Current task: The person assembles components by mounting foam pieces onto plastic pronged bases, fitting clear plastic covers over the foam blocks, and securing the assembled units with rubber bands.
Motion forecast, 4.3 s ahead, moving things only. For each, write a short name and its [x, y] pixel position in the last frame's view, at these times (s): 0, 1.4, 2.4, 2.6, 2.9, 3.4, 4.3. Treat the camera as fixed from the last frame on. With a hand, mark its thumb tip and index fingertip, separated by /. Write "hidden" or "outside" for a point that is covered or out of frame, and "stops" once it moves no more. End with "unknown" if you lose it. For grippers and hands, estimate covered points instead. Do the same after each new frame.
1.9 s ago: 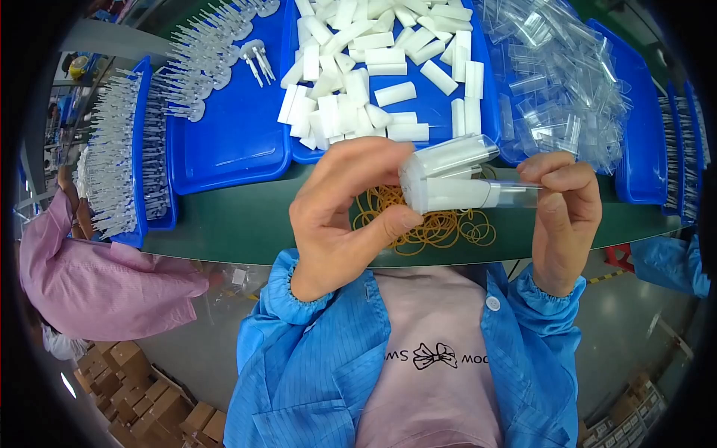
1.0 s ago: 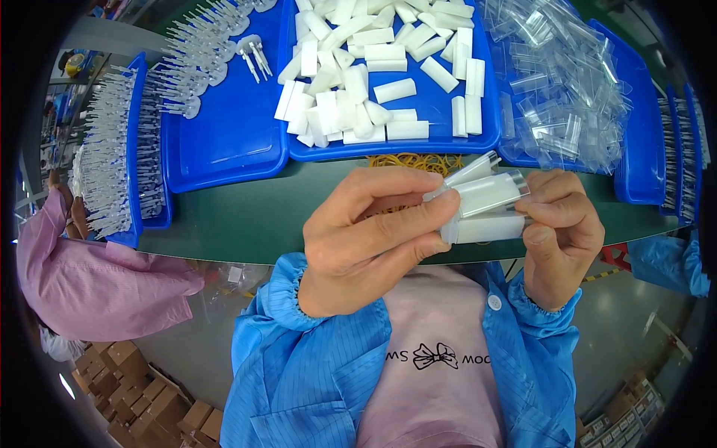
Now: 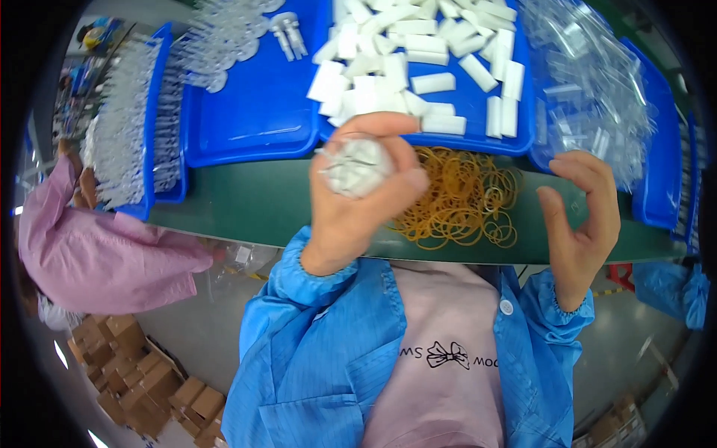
foam assembly with clear covers: [358, 167] [336, 175] [470, 277] [485, 241] [444, 232] [438, 228] [481, 219]
yellow rubber band: hidden hidden [541, 223] [474, 237] [499, 268] [509, 243] [475, 204]
left hand: [420, 182]/[402, 118] [356, 166]/[341, 144] [472, 294]/[490, 270] [487, 268]/[504, 239] [473, 300]/[484, 252] [404, 269]/[495, 204] [493, 298]/[478, 109]
right hand: [545, 189]/[560, 168] [571, 219]/[585, 212] [571, 217]/[555, 224] [459, 284]/[457, 285] [506, 277]/[517, 266] [542, 275]/[554, 188] [496, 284]/[543, 186]

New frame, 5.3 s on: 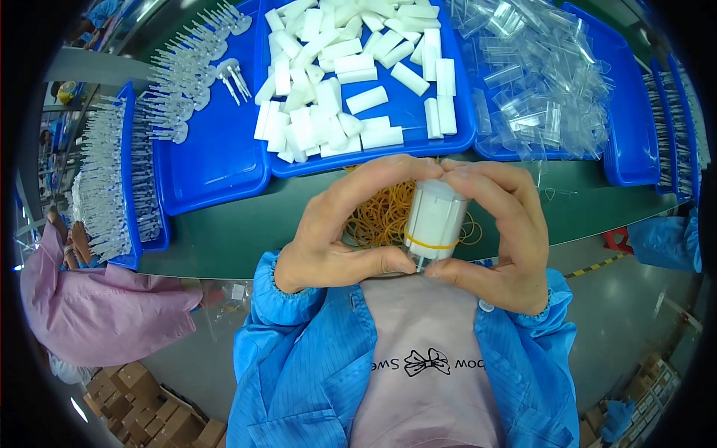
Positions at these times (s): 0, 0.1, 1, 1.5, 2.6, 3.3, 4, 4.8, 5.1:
foam assembly with clear covers: [435, 221] [438, 218] [435, 220] [437, 215] [433, 222] [423, 212] [439, 221] [52, 143] outside
yellow rubber band: [430, 245] [433, 244] [432, 245] [437, 244] [436, 243] [419, 238] [439, 240] [450, 14] hidden
left hand: [416, 284]/[419, 156] [416, 289]/[413, 159] [412, 207]/[421, 143] [425, 234]/[411, 139] [408, 283]/[376, 131] [417, 203]/[418, 136] [399, 187]/[438, 144] [361, 218]/[344, 137] [250, 168]/[233, 125]
right hand: [435, 268]/[452, 183] [433, 269]/[455, 175] [445, 265]/[460, 174] [442, 267]/[466, 168] [444, 271]/[469, 168] [432, 257]/[451, 174] [436, 281]/[465, 160] [474, 50]/outside outside

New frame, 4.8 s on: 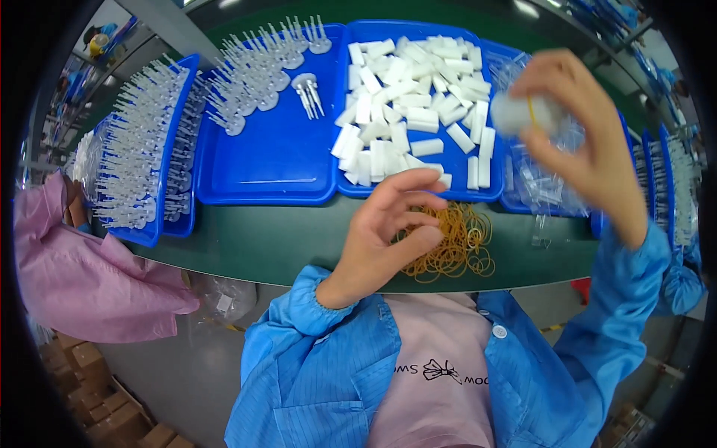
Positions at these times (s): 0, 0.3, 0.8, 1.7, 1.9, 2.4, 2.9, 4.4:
foam assembly with clear covers: [524, 113] outside outside [395, 2] stops
plastic pronged base: [307, 92] [307, 92] [319, 99] [301, 194] [347, 213] [430, 263] [442, 262] [440, 269]
white foam piece: hidden hidden hidden [480, 53] [505, 65] [500, 222] [499, 214] [489, 236]
left hand: [439, 235]/[429, 173] [334, 177]/[327, 133] [299, 107]/[331, 75] [304, 222]/[293, 186] [344, 239]/[325, 194] [418, 283]/[401, 266] [428, 282]/[426, 264] [431, 290]/[428, 270]
right hand: [536, 136]/[523, 95] outside [439, 12]/outside [481, 48]/[486, 43] [519, 54]/[502, 45] [528, 212]/[512, 197] [521, 202]/[504, 192] [508, 227]/[502, 214]

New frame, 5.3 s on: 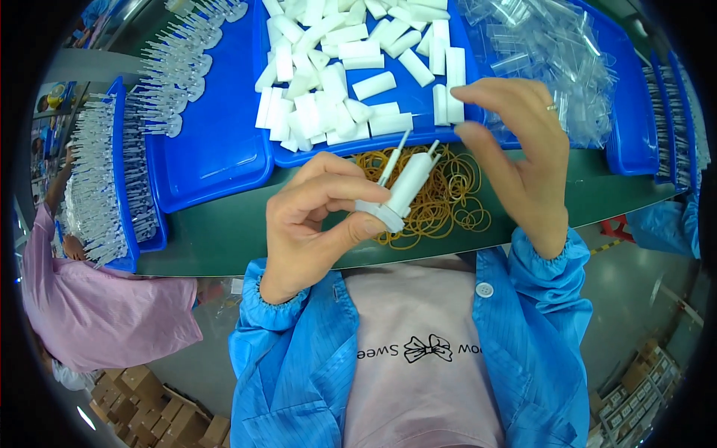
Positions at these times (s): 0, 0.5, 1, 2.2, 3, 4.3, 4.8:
plastic pronged base: [391, 199] [374, 188] [410, 195] [403, 214] [412, 196] [368, 172] [369, 179]
white foam piece: [411, 181] [391, 170] [436, 185] [429, 219] [447, 196] hidden hidden
white foam piece: [440, 105] [446, 95] [463, 103] [457, 182] [438, 170] hidden hidden
left hand: [384, 230]/[384, 195] [365, 211]/[362, 185] [396, 226]/[409, 213] [387, 255]/[409, 239] [399, 218]/[378, 195] [353, 189]/[326, 164] [357, 198]/[333, 136]
right hand: [458, 143]/[462, 109] [439, 111]/[440, 76] [479, 66]/[440, 73] [480, 138]/[471, 120] [451, 161]/[440, 92] [443, 148]/[420, 48] [406, 143]/[402, 59]

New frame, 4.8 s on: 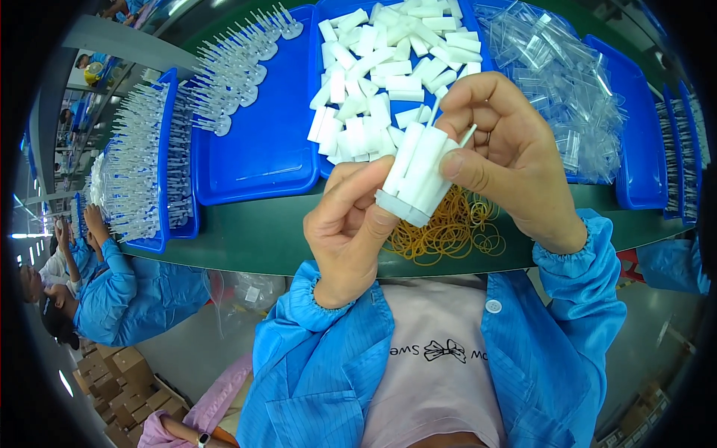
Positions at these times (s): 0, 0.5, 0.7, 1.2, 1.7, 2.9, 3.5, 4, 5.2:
plastic pronged base: [409, 196] [405, 194] [405, 197] [386, 187] [343, 166] [430, 206] [435, 210] [430, 216] [369, 172]
white foam piece: hidden hidden hidden hidden [480, 144] [468, 119] [471, 144] [463, 146] hidden
left hand: [398, 210]/[383, 158] [394, 207]/[376, 162] [393, 210]/[374, 162] [369, 200]/[357, 173] [321, 180]/[311, 153] [416, 234]/[429, 212] [415, 246]/[440, 221] [406, 252]/[435, 222] [354, 185]/[348, 159]
right hand: [442, 169]/[442, 103] [443, 176]/[454, 116] [443, 179]/[450, 137] [443, 203]/[441, 130] [485, 127]/[483, 99] [479, 97]/[461, 88] [480, 105]/[475, 119] [467, 115]/[461, 123] [433, 116]/[430, 106]

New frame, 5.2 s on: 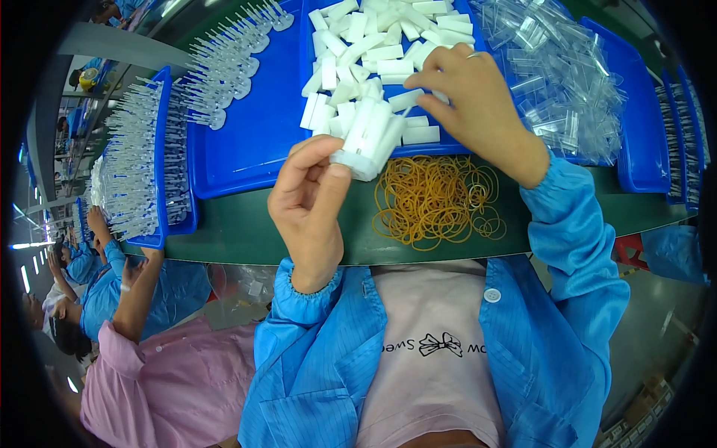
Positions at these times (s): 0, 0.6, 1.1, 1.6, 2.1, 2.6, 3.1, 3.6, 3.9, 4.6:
plastic pronged base: [360, 156] [385, 173] [402, 178] [404, 174] [385, 166] [399, 171] [411, 172] [415, 178] [420, 188] [436, 202]
white foam piece: [406, 100] [434, 81] [429, 114] [411, 152] hidden hidden hidden hidden hidden hidden
white foam piece: [395, 80] [395, 80] [395, 80] [395, 80] [395, 88] [429, 66] [424, 92] [426, 102] [429, 111] [449, 163]
left hand: [345, 169]/[338, 144] [375, 191]/[379, 172] [381, 202]/[402, 178] [391, 180]/[375, 151] [373, 177]/[372, 157] [387, 188]/[388, 168] [403, 195]/[405, 170] [402, 211]/[419, 183] [404, 222]/[423, 196] [423, 218]/[400, 205]
right hand: [424, 99]/[421, 88] [449, 53]/[428, 69] [427, 80]/[417, 98] [417, 113]/[415, 123] [412, 87]/[410, 80] [422, 72]/[405, 46] [421, 61]/[391, 76] [417, 72]/[420, 83] [419, 78]/[421, 89] [440, 182]/[428, 116]

